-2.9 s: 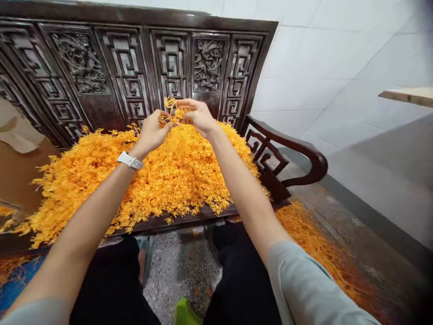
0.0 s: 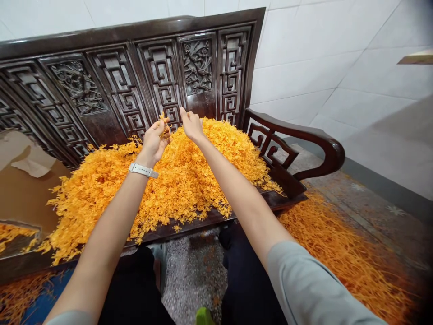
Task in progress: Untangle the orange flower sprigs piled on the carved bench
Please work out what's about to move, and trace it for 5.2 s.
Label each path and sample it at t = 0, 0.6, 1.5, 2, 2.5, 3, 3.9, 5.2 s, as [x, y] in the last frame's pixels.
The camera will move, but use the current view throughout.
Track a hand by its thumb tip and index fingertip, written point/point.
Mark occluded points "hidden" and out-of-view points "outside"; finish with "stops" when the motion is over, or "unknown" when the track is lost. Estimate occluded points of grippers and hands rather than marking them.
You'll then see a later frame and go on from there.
orange flower sprig: [164, 126] [164, 127] [161, 132] [160, 135] [175, 128] [166, 117] [192, 107] [186, 117]
left hand: [165, 119]/[168, 122] [157, 110]/[165, 123] [157, 112]/[151, 130] [146, 110]/[145, 130] [167, 122]/[172, 133] [170, 107]/[168, 114] [159, 122]/[165, 125] [160, 131]/[162, 128]
right hand: [177, 108]/[184, 119] [162, 124]/[168, 128] [158, 118]/[161, 124] [165, 116]/[169, 120] [177, 110]/[178, 110] [158, 102]/[169, 113] [193, 90]/[192, 98] [199, 93]/[201, 98]

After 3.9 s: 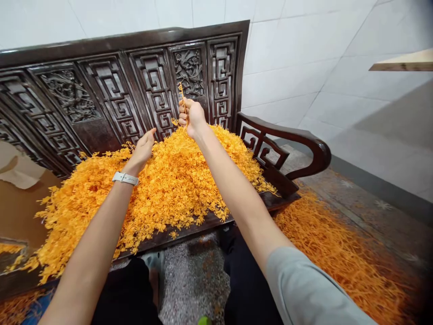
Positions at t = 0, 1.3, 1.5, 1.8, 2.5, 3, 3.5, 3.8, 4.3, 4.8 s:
orange flower sprig: [184, 113] [179, 122] [167, 119] [138, 132] [155, 142] [160, 132] [161, 144] [162, 146] [157, 145] [156, 141]
left hand: [152, 128]/[158, 131] [153, 137]/[155, 134] [149, 132]/[147, 132] [151, 133]/[144, 132] [165, 148]/[155, 135] [158, 135]/[152, 135] [161, 134]/[159, 146] [161, 132]/[160, 146] [152, 135]/[153, 146] [152, 128]/[153, 138]
right hand: [184, 97]/[183, 104] [190, 100]/[192, 104] [176, 105]/[179, 105] [160, 119]/[160, 133] [149, 133]/[153, 139] [165, 119]/[165, 123] [160, 129]/[164, 136] [157, 124]/[165, 137] [162, 124]/[167, 134] [180, 123]/[182, 131]

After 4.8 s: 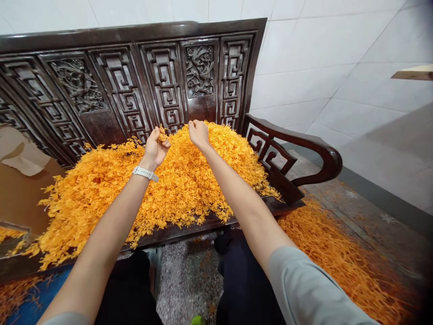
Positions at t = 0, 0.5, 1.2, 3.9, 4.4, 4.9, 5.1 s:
orange flower sprig: [163, 136] [175, 124] [170, 123] hidden hidden [211, 114] [210, 105]
left hand: [160, 123]/[161, 133] [179, 131]/[179, 134] [175, 135]/[169, 134] [213, 256]/[209, 244] unknown
right hand: [188, 120]/[190, 129] [178, 115]/[180, 123] [181, 108]/[183, 120] unknown

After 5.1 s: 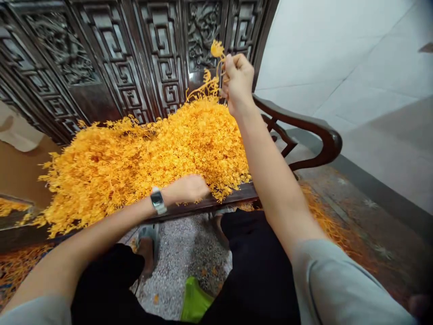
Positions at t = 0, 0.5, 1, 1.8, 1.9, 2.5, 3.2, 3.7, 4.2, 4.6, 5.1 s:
orange flower sprig: [212, 78] [192, 89] [195, 116] [177, 124] [178, 124] [159, 102] [176, 113] [173, 109] [154, 110] [156, 111] [171, 116]
left hand: [206, 193]/[201, 196] [163, 123]/[162, 116] [192, 116]/[191, 120] [169, 121]/[179, 124] [169, 120]/[180, 124] [154, 101]/[155, 109] [180, 99]/[169, 111] [180, 108]/[167, 103] [160, 101]/[150, 102] [160, 109]/[152, 107] [176, 105]/[167, 105]
right hand: [227, 58]/[227, 69] [198, 73]/[203, 92] [198, 113]/[200, 120] [173, 133]/[184, 142] [174, 133]/[185, 142] [188, 125]/[193, 124] [183, 126]/[194, 115] [180, 128]/[184, 128] [147, 147]/[164, 158] [189, 132]/[199, 110] [175, 133]/[186, 140]

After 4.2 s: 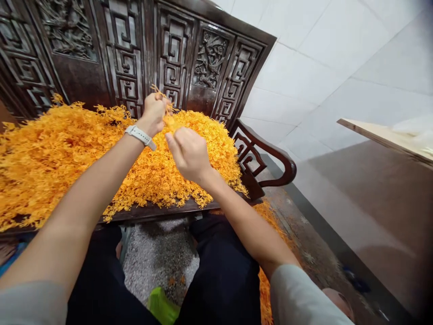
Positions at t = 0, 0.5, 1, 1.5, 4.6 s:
orange flower sprig: [164, 108] [159, 109] [177, 118] hidden [142, 111]
left hand: [166, 101]/[157, 99] [164, 109]/[158, 104] [182, 109]/[175, 107] unknown
right hand: [161, 141]/[170, 156] [189, 137]/[201, 119] [179, 134]/[187, 143] [180, 138]/[177, 144] unknown

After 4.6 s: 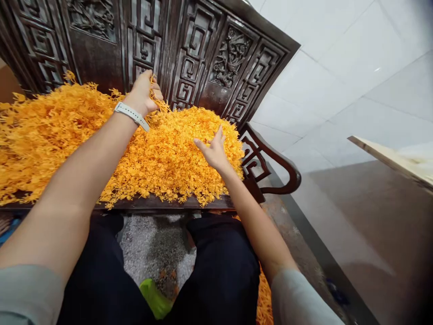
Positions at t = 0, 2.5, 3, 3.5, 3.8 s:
orange flower sprig: [158, 99] [192, 101] [152, 90] [181, 88] [189, 105]
left hand: [152, 67]/[150, 78] [185, 81]/[183, 92] [140, 83]/[152, 93] [176, 75]/[171, 84] [189, 73]/[179, 84]

